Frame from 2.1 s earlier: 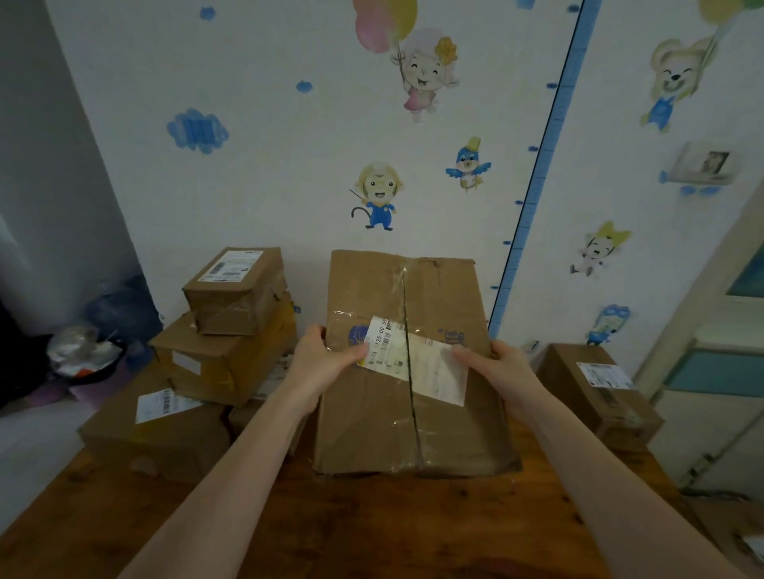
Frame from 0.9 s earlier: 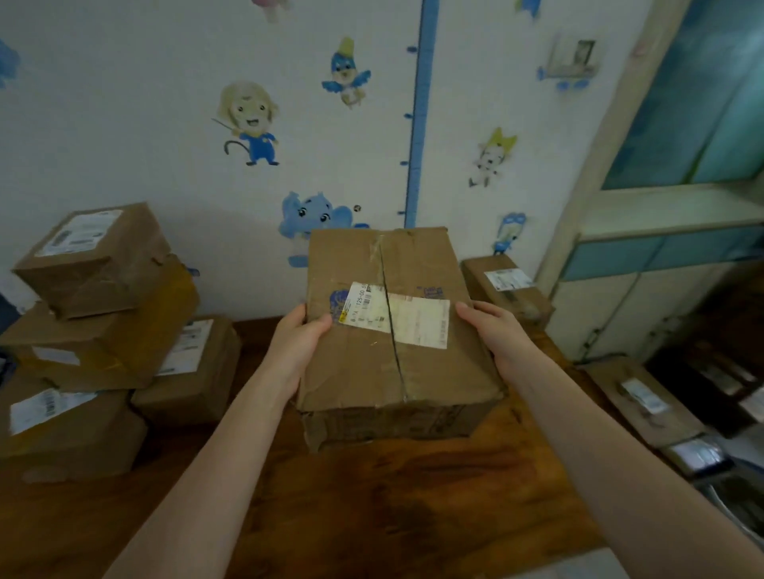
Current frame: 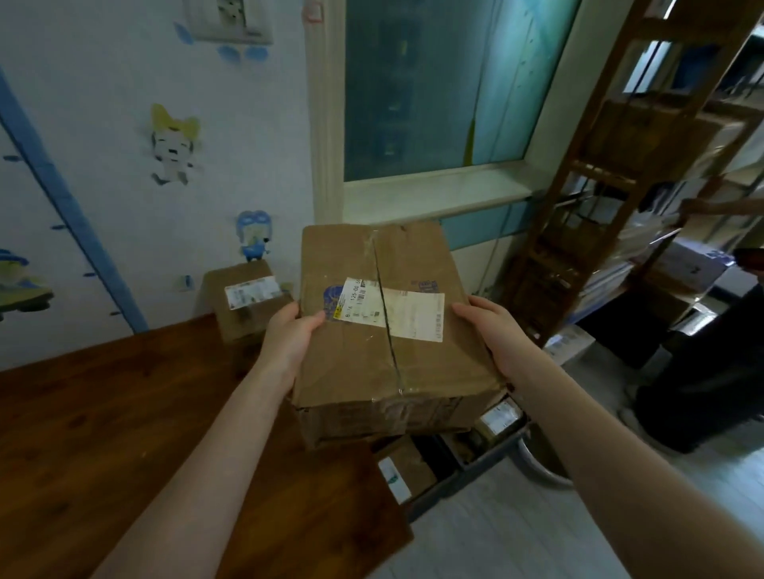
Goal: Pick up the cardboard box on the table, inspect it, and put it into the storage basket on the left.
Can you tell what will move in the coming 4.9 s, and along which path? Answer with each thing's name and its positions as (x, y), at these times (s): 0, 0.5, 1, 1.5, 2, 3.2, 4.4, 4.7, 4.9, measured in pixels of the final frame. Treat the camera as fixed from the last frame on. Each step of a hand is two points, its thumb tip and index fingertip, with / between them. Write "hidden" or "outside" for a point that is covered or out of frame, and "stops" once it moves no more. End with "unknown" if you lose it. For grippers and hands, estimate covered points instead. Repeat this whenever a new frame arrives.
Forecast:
large worn cardboard box with taped seam: (389, 331) (455, 278) (464, 270) (436, 306) (423, 374) (413, 434) (398, 447) stops
left hand: (324, 305)/(328, 298) (410, 266)/(411, 262) (429, 266)/(427, 266) (404, 307)/(392, 312) (400, 392)/(398, 396) (381, 473)/(380, 487) (367, 489)/(361, 495) stops
right hand: (453, 304)/(450, 299) (500, 264)/(495, 264) (491, 259)/(484, 258) (460, 294)/(453, 295) (441, 343)/(440, 344) (429, 410)/(431, 411) (421, 422)/(426, 436) (424, 423)/(429, 434) (425, 423)/(431, 432)

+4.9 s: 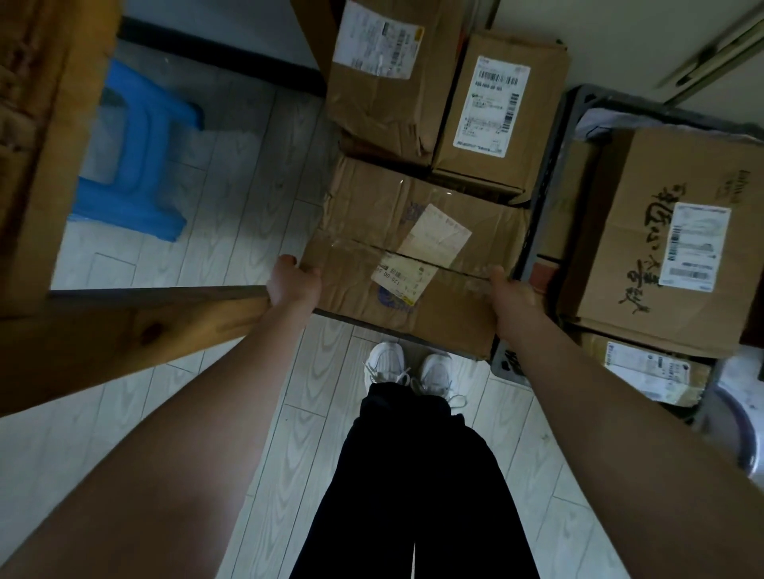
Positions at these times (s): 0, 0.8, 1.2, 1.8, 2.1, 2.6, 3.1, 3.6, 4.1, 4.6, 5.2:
large worn cardboard box with taped seam: (415, 257) (413, 284) (413, 284) hidden hidden hidden hidden hidden hidden hidden hidden
left hand: (307, 265)/(295, 257) (267, 180)/(293, 214) unknown
right hand: (499, 265)/(499, 282) outside/(699, 268) unknown

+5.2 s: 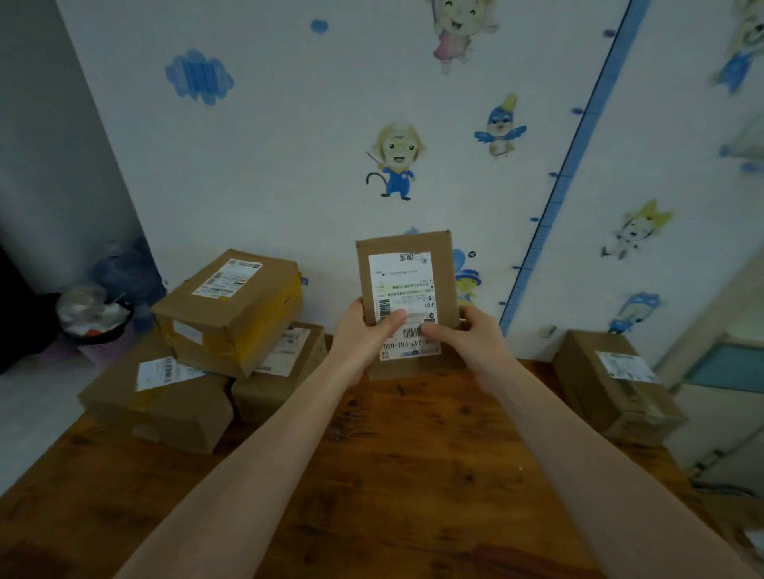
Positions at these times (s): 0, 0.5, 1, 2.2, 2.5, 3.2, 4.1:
small cardboard box with white shipping label: (408, 303) (466, 345) (467, 345) (477, 324) (478, 326) (463, 314) (480, 331)
left hand: (406, 310)/(392, 296) (478, 346)/(463, 333) (494, 321)/(457, 312) (487, 322)/(462, 297) (491, 326)/(464, 301) (477, 318)/(442, 312) (491, 304)/(466, 282)
right hand: (420, 320)/(432, 308) (491, 342)/(498, 327) (514, 324)/(514, 337) (513, 318)/(519, 307) (505, 329)/(518, 309) (505, 325)/(502, 322) (527, 306)/(523, 304)

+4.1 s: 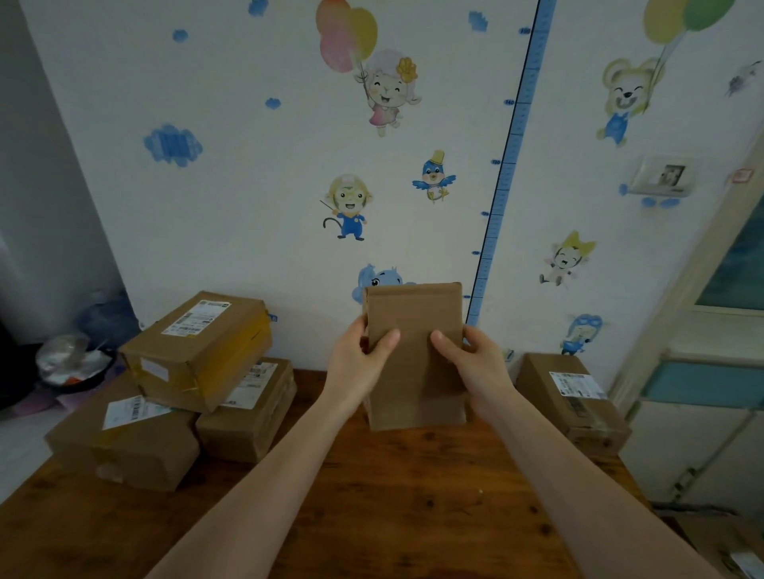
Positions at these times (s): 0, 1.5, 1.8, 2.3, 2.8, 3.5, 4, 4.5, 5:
small cardboard box with white shipping label: (414, 355) (414, 329) (414, 340) (410, 343) (403, 333) (408, 319) (403, 328) (406, 338) (402, 352)
left hand: (399, 326)/(383, 309) (392, 328)/(383, 319) (388, 331)/(388, 309) (396, 314)/(384, 321) (397, 340)/(382, 341) (398, 341)/(380, 321) (401, 335)/(377, 314) (393, 337)/(374, 320) (400, 329)/(378, 327)
right hand: (433, 327)/(436, 326) (435, 331)/(438, 322) (441, 331)/(442, 323) (443, 340)/(444, 340) (447, 335)/(438, 344) (418, 338)/(420, 335) (414, 337)/(425, 326) (414, 333)/(421, 326) (428, 311)/(433, 326)

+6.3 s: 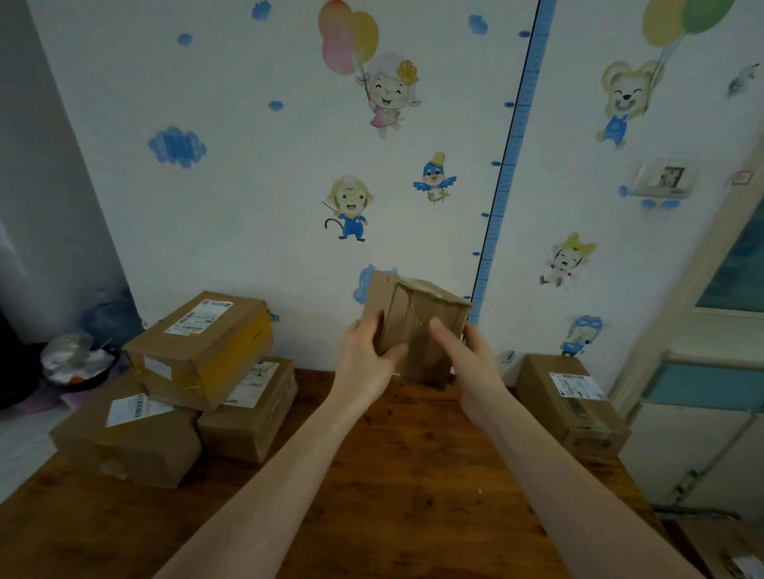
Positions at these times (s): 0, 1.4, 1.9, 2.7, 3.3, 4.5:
small cardboard box with white shipping label: (415, 328) (415, 318) (417, 322) (409, 326) (393, 332) (409, 366)
left hand: (414, 339)/(393, 311) (392, 321)/(385, 328) (386, 323)/(386, 332) (406, 320)/(387, 313) (385, 325)/(335, 302) (380, 364)/(385, 378)
right hand: (432, 318)/(441, 310) (428, 337)/(441, 321) (443, 325)/(440, 327) (437, 322)/(426, 323) (423, 332)/(422, 316) (436, 375)/(442, 368)

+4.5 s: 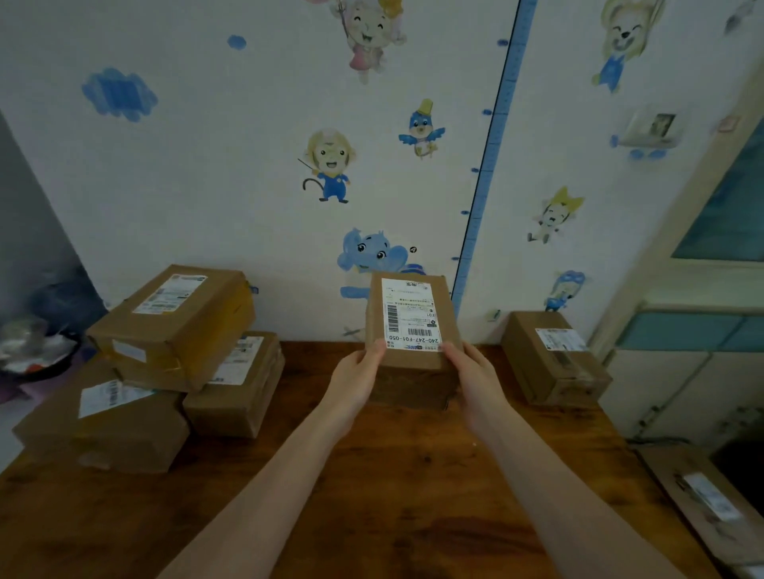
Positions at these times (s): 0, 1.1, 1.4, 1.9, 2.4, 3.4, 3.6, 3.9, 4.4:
small cardboard box with white shipping label: (411, 334) outside outside outside outside (634, 445) (617, 453) (612, 455) (625, 449)
left hand: (382, 335)/(386, 348) outside/(749, 476) outside outside outside (646, 449)/(621, 461) (621, 464)/(611, 467) (614, 468)/(608, 471) (625, 461)/(627, 469)
right hand: (439, 342)/(444, 334) outside outside outside outside (655, 456)/(644, 455) (638, 464)/(629, 462) (636, 467)/(626, 464) (652, 461)/(647, 463)

